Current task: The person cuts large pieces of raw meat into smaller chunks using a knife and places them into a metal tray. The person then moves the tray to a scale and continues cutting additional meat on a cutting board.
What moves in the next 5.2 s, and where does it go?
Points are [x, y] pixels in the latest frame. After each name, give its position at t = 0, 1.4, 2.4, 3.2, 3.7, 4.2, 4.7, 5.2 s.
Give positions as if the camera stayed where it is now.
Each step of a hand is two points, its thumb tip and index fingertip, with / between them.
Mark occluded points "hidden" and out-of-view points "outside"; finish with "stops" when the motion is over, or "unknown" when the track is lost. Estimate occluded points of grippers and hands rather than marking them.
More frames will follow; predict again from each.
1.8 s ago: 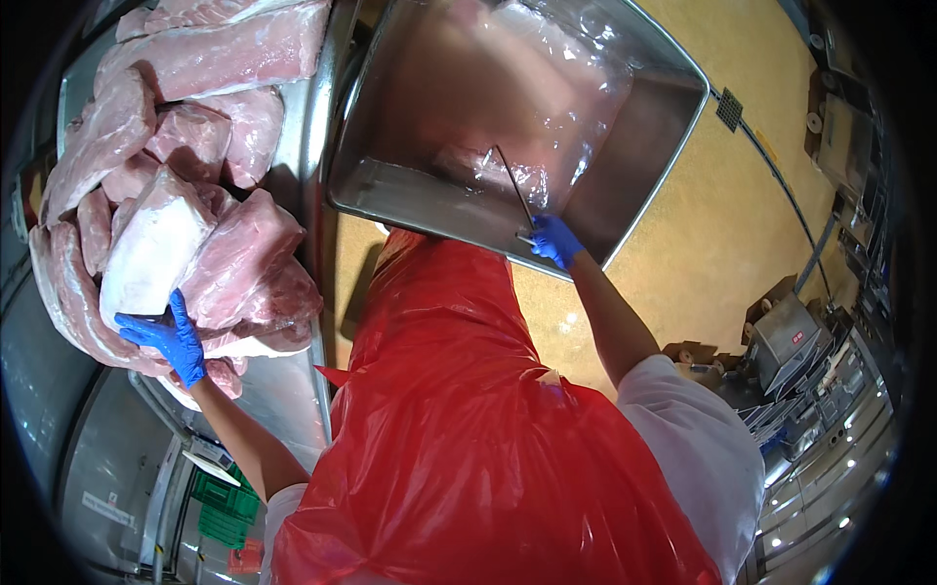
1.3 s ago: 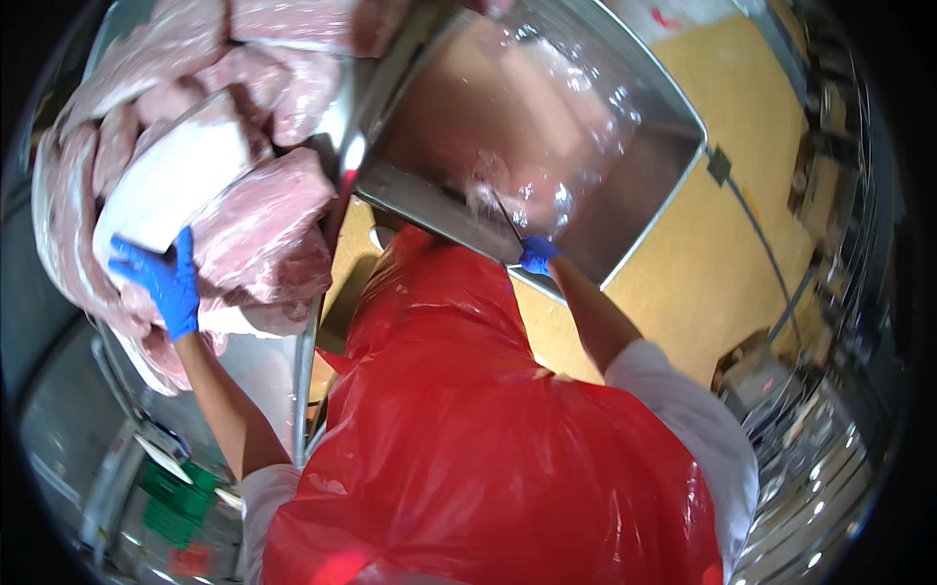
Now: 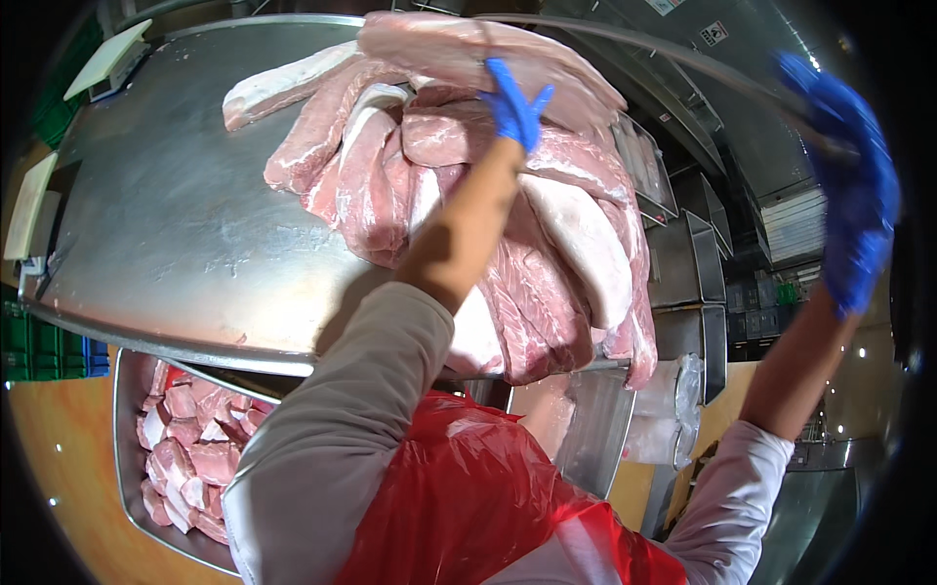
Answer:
long metal meat hook: [666, 51] [494, 466] [511, 456] [574, 450] [627, 368] [711, 34] [413, 123] [630, 376]
long pink pork loin: [483, 61] hidden hidden hidden hidden [356, 88] stops
long pink pork loin: hidden hidden [503, 439] [554, 438] [670, 357] [484, 8] [417, 43] [417, 43]
left hand: [498, 61]/[489, 59] [586, 264]/[604, 230] [591, 264]/[604, 227] [595, 280]/[615, 251] [656, 418]/[667, 407] [548, 41]/[562, 47] [409, 70]/[409, 77] [571, 230]/[594, 207]
right hand: [855, 125]/[818, 73] [469, 491]/[466, 492] [494, 477]/[492, 478] [575, 461]/[574, 465] unknown

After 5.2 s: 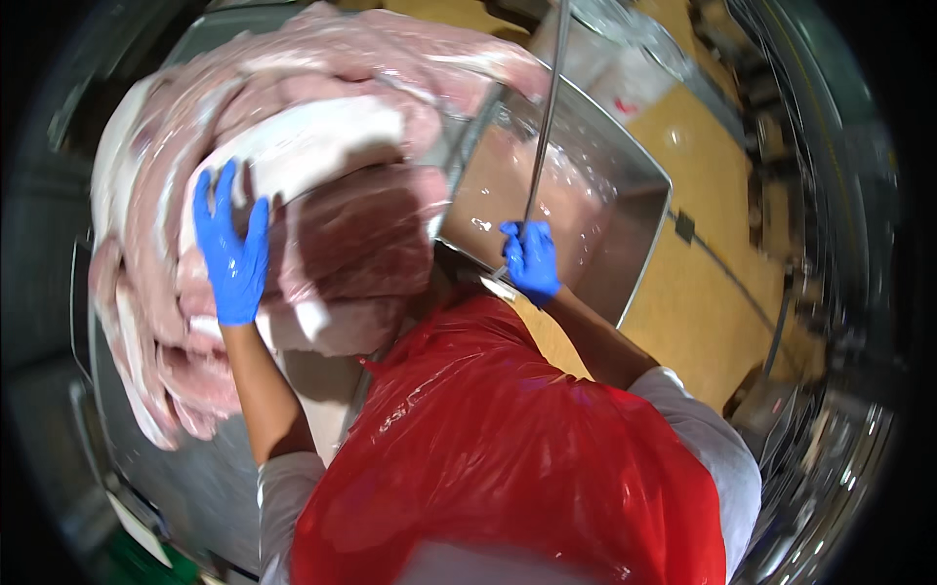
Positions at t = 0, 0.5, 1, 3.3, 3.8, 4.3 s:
long metal meat hook: [545, 132] [560, 234] [545, 203] hidden [190, 194] [565, 219]
fat-capped pork loin: [574, 173] [574, 173] [575, 163] [98, 133] [115, 197] [104, 217]
left hand: [259, 202]/[233, 163] [301, 143]/[257, 124] [300, 143]/[250, 139] [56, 158]/[93, 83] [166, 218]/[170, 183] [253, 151]/[217, 139]
right hand: [514, 242]/[508, 230] [546, 267]/[544, 261] [537, 203]/[537, 204] unknown

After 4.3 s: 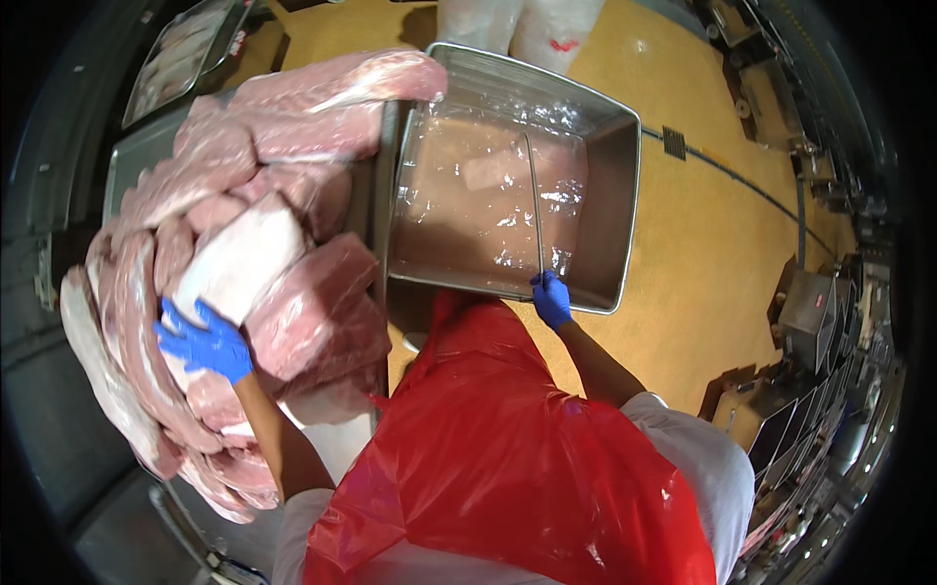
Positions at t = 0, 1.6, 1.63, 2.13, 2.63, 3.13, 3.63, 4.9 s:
long metal meat hook: [536, 205] [512, 186] [510, 179] [649, 57] [351, 395] [299, 458] [319, 452] [366, 562]
fat-capped pork loin: [498, 168] [518, 172] [515, 169] [440, 400] [255, 533] [322, 523] [336, 516] [336, 516]
steel cart of meat chunks: [446, 542] [446, 542] [446, 542] [446, 542] [446, 542] [446, 542] [446, 542] [506, 540]
left hand: [197, 296]/[164, 299] [193, 311]/[165, 306] [194, 309]/[166, 304] [503, 399]/[502, 356] [253, 514]/[227, 465] [439, 528]/[435, 524] [567, 432]/[575, 430] [604, 478]/[622, 478]
right hand: [537, 283]/[536, 279] [521, 195]/[530, 199] [518, 188]/[528, 192] unknown

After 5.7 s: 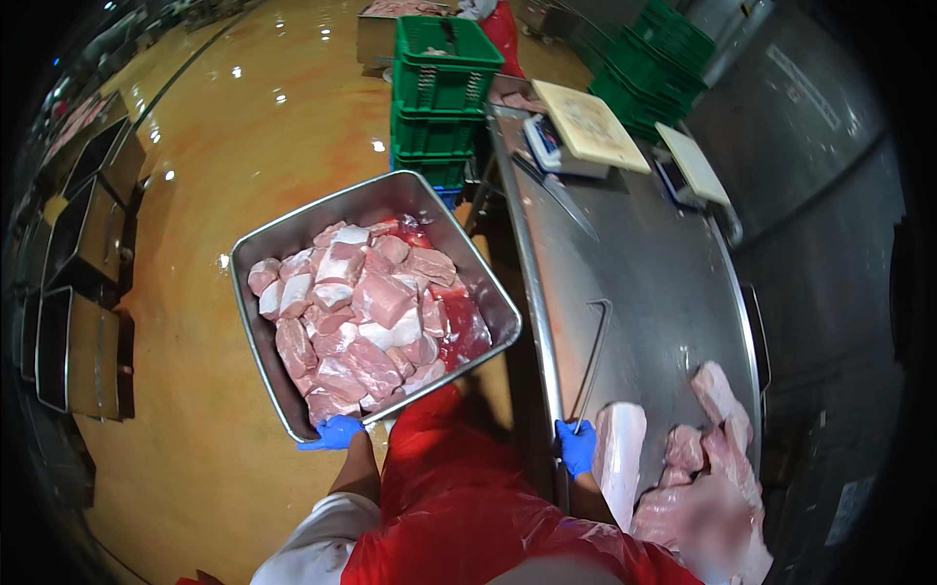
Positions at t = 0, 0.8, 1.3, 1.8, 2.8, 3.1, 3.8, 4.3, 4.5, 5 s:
long metal meat hook: [593, 358] [504, 317] [484, 314] [457, 311] [459, 368] [561, 415] hidden hidden hidden hidden
steel cart of meat chunks: [372, 304] [370, 315] [368, 320] [370, 313] [404, 353] [380, 339] [497, 367] stops
large black-handled butcher knife: [558, 195] [558, 195] [558, 195] [558, 195] [558, 195] [558, 195] [558, 195] [558, 195] [558, 195] [655, 422]
left hand: [319, 427]/[296, 442] [355, 441]/[330, 461] [346, 450]/[323, 470] [342, 441]/[321, 459] [304, 432]/[285, 439] [303, 435]/[284, 430] [403, 477]/[398, 473] [551, 324]/[536, 318] [607, 267]/[624, 246] [574, 221]/[568, 219]
right hand: [560, 422]/[565, 430] [529, 365]/[528, 382] [487, 344]/[503, 346] [488, 339]/[492, 338] [480, 394]/[483, 387] [544, 434]/[544, 435] [573, 369]/[568, 373] [562, 373]/[559, 377] [611, 411]/[608, 413] [653, 399]/[644, 410]

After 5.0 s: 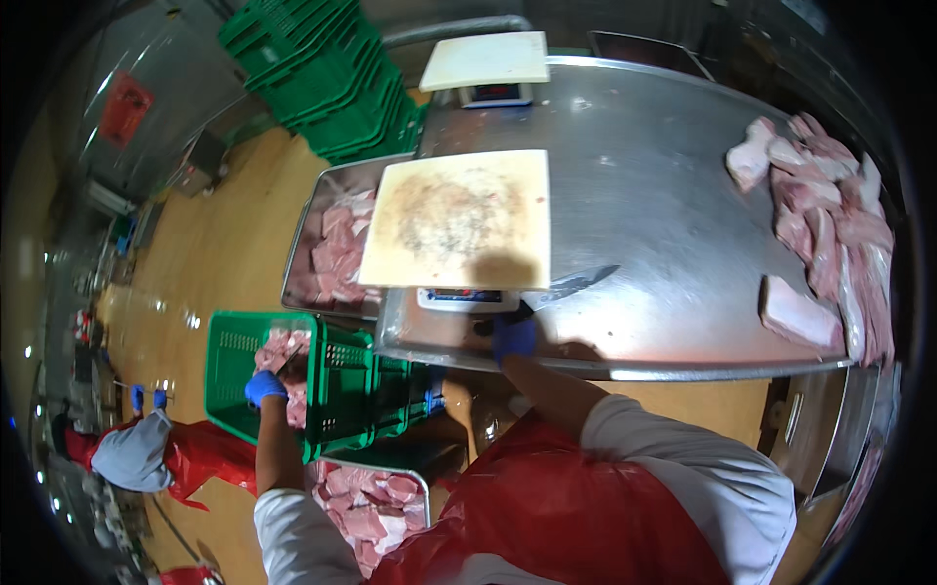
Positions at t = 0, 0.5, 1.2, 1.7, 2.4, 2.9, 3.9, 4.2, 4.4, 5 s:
black-handled honing steel: [283, 367] [224, 453] [591, 450] [778, 468] [852, 424] [831, 426] [782, 391] [835, 403] [822, 369] [751, 332]
large black-handled butcher knife: [549, 297] [595, 265] [716, 482] hidden [836, 455] [782, 452] [794, 418] hidden [740, 459] [764, 439]
left hand: [269, 381]/[268, 384] [252, 486]/[246, 485] [488, 505]/[477, 501] [707, 512]/[704, 511] [801, 492]/[802, 494] [776, 508]/[772, 509] [710, 447]/[705, 438] [773, 462]/[769, 453] [745, 446]/[744, 434] [697, 424]/[688, 425]
right hand: [500, 315]/[515, 326] [570, 304]/[585, 304] [690, 521]/[686, 518] [838, 485]/[842, 476] [822, 443]/[817, 441] [795, 488]/[804, 461] [796, 460]/[792, 459] unknown

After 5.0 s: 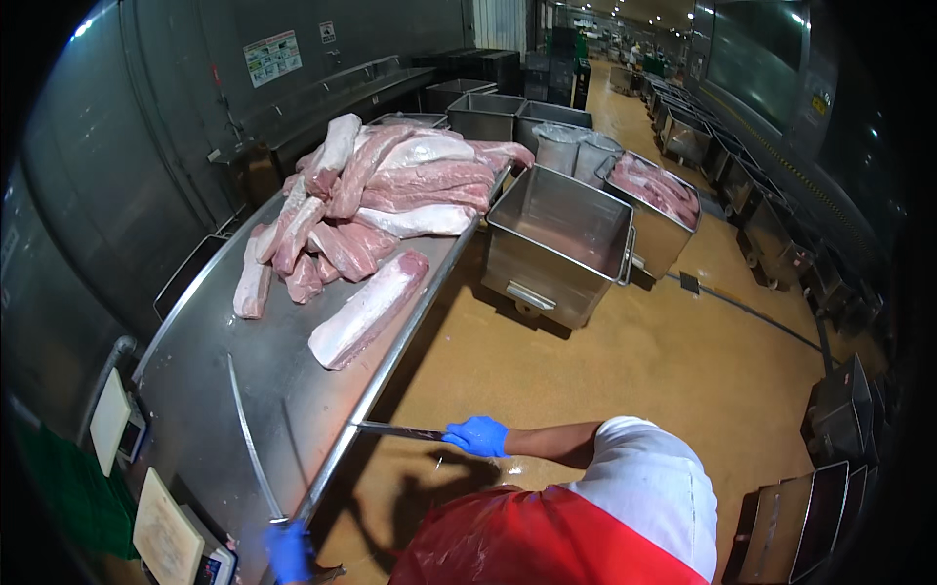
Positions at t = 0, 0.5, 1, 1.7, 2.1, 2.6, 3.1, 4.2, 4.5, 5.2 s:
black-handled honing steel: [250, 446] [332, 420] [311, 475] [296, 404] [302, 432] [272, 465] [300, 462] outside outside hidden
large black-handled butcher knife: [407, 431] [453, 291] [457, 296] [428, 278] [393, 256] [313, 548] [339, 482] [361, 405] [323, 387] [213, 444]
left hand: [290, 520]/[286, 527] [387, 504]/[371, 517] [318, 537]/[312, 542] [271, 506]/[267, 501] [274, 515]/[270, 513] [355, 535]/[357, 544] [370, 529]/[369, 539] outside outside outside
right hand: [440, 441]/[441, 437] [440, 344]/[434, 330] [464, 345]/[464, 344] [385, 413]/[386, 409] [353, 330]/[357, 347] [351, 519]/[316, 520] [340, 446]/[312, 433] [377, 424]/[389, 435] [342, 403]/[355, 414] [223, 452]/[225, 462]

